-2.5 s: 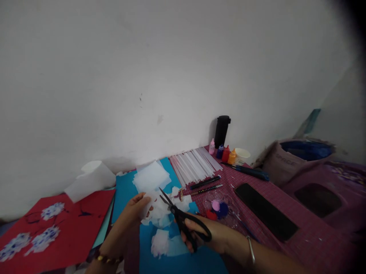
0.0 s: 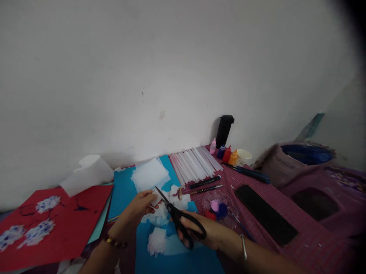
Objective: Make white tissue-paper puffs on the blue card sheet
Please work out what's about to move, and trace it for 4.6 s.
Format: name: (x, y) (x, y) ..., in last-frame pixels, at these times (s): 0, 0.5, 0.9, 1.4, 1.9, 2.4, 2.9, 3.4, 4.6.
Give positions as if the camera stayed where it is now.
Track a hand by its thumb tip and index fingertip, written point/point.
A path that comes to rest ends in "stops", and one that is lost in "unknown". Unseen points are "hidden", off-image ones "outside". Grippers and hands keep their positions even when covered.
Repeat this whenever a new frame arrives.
black-handled scissors: (176, 214) (178, 211) (175, 212) (211, 208) (223, 208) (224, 210) (224, 212) (225, 212) (219, 236)
thin translucent tissue strip: (175, 245) (175, 245) (175, 245) (175, 245) (175, 245) (175, 245) (175, 236) (177, 234) (148, 210)
left hand: (161, 195)/(159, 198) (157, 190)/(154, 193) (157, 195)/(160, 185) (157, 204)/(157, 192) (191, 236)/(192, 233) (183, 240)/(184, 245) (182, 231)/(183, 233) (185, 237)/(187, 244) (169, 205)/(162, 183)
right hand: (183, 219)/(177, 227) (186, 211)/(174, 220) (187, 204)/(171, 221) (224, 213)/(206, 218) (237, 215)/(217, 220) (237, 218)/(216, 221) (237, 221)/(218, 224) (238, 223)/(219, 224) (235, 255)/(212, 245)

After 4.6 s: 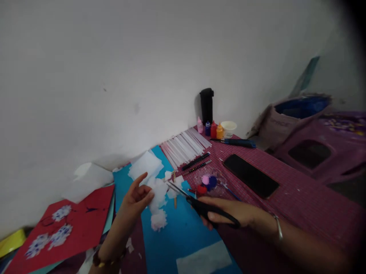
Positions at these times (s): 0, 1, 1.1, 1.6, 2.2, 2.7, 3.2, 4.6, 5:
black-handled scissors: (200, 205) (158, 196) (159, 195) (161, 193) (159, 193) (160, 193) (161, 193) (163, 195) (189, 197)
thin translucent tissue strip: (150, 198) (151, 186) (151, 190) (145, 180) (153, 184) (151, 191) (155, 182) (165, 177) (161, 184)
left hand: (154, 191)/(147, 174) (143, 183)/(144, 177) (143, 186)/(144, 187) (140, 176)/(140, 177) (151, 182)/(150, 185) (144, 186)/(143, 192) (149, 179)/(149, 184) (158, 186)/(156, 169) (159, 190)/(158, 178)
right hand: (210, 218)/(197, 214) (167, 199)/(171, 205) (167, 198)/(171, 203) (171, 194)/(167, 201) (169, 196)/(168, 202) (170, 194)/(168, 200) (172, 194)/(169, 201) (183, 185)/(172, 202) (207, 186)/(191, 199)

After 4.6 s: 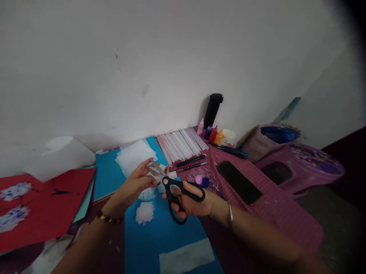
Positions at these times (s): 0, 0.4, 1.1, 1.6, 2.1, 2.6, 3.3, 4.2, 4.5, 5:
black-handled scissors: (172, 187) (195, 189) (193, 197) (202, 219) (198, 242) stops
thin translucent tissue strip: (154, 170) (153, 179) hidden hidden hidden hidden hidden hidden hidden hidden
wide white tissue strip: (186, 257) (186, 257) (189, 251) (160, 240) (156, 201) (154, 192) (153, 195) (155, 191) (156, 192) (157, 198)
left hand: (156, 177)/(154, 159) (153, 182)/(153, 169) (189, 260)/(193, 260) (161, 231)/(154, 237) (161, 204)/(157, 213) (149, 198)/(148, 206) (152, 204)/(153, 202) (155, 187)/(150, 195) (154, 189)/(153, 199) (155, 199)/(153, 208)
right hand: (186, 181)/(170, 197) (212, 185)/(192, 196) (207, 210)/(199, 211) (214, 238)/(200, 220) unknown

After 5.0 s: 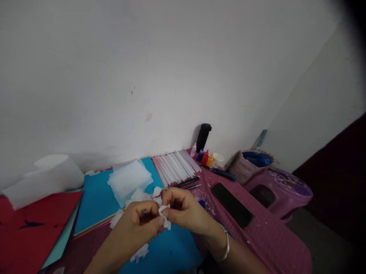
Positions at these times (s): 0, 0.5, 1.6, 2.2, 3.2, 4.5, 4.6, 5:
wide white tissue strip: (165, 216) (167, 211) (163, 206) (163, 204) (164, 214) (165, 209) (166, 209) (167, 203)
left hand: (162, 219)/(160, 228) (165, 215)/(163, 226) (162, 214)/(158, 222) (163, 209)/(160, 217) (161, 210)/(161, 221) (161, 212)/(163, 219) (161, 212)/(163, 218) (162, 211)/(165, 219)
right hand: (161, 214)/(165, 210) (164, 209)/(167, 210) (162, 213)/(166, 213) (165, 212)/(166, 211) (165, 215)/(167, 211) (169, 215)/(171, 209) stops

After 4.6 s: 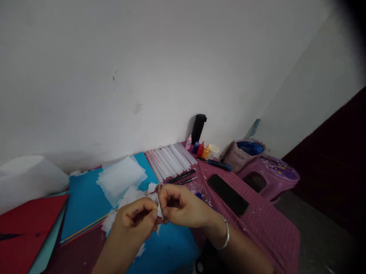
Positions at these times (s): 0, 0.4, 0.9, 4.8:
wide white tissue strip: (159, 209) (159, 204) (158, 209) outside
left hand: (154, 212)/(156, 219) (155, 212)/(159, 220) (155, 213)/(159, 221) outside
right hand: (162, 216)/(165, 209) (162, 215)/(166, 211) (162, 209)/(164, 207) (175, 240)/(172, 248)

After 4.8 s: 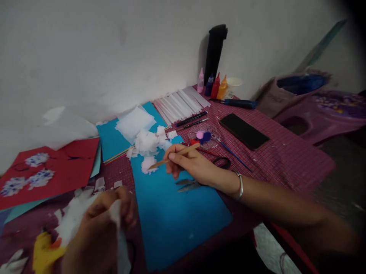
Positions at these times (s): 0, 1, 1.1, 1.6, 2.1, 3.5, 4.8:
wide white tissue strip: (121, 236) (168, 219) (166, 215) (179, 197) (172, 196) stops
pointed wooden stick: (174, 156) (171, 183) (173, 184) (209, 186) (207, 176) (194, 184) (177, 159)
left hand: (133, 201)/(125, 212) (164, 199)/(160, 189) (161, 197)/(158, 187) (167, 204)/(164, 182) (164, 230)/(167, 217) (170, 215)/(181, 207) unknown
right hand: (169, 155)/(168, 161) (166, 192)/(167, 192) (168, 188)/(168, 188) (205, 186)/(204, 189) (204, 188)/(198, 184) (187, 185)/(180, 185) (170, 163)/(171, 171)

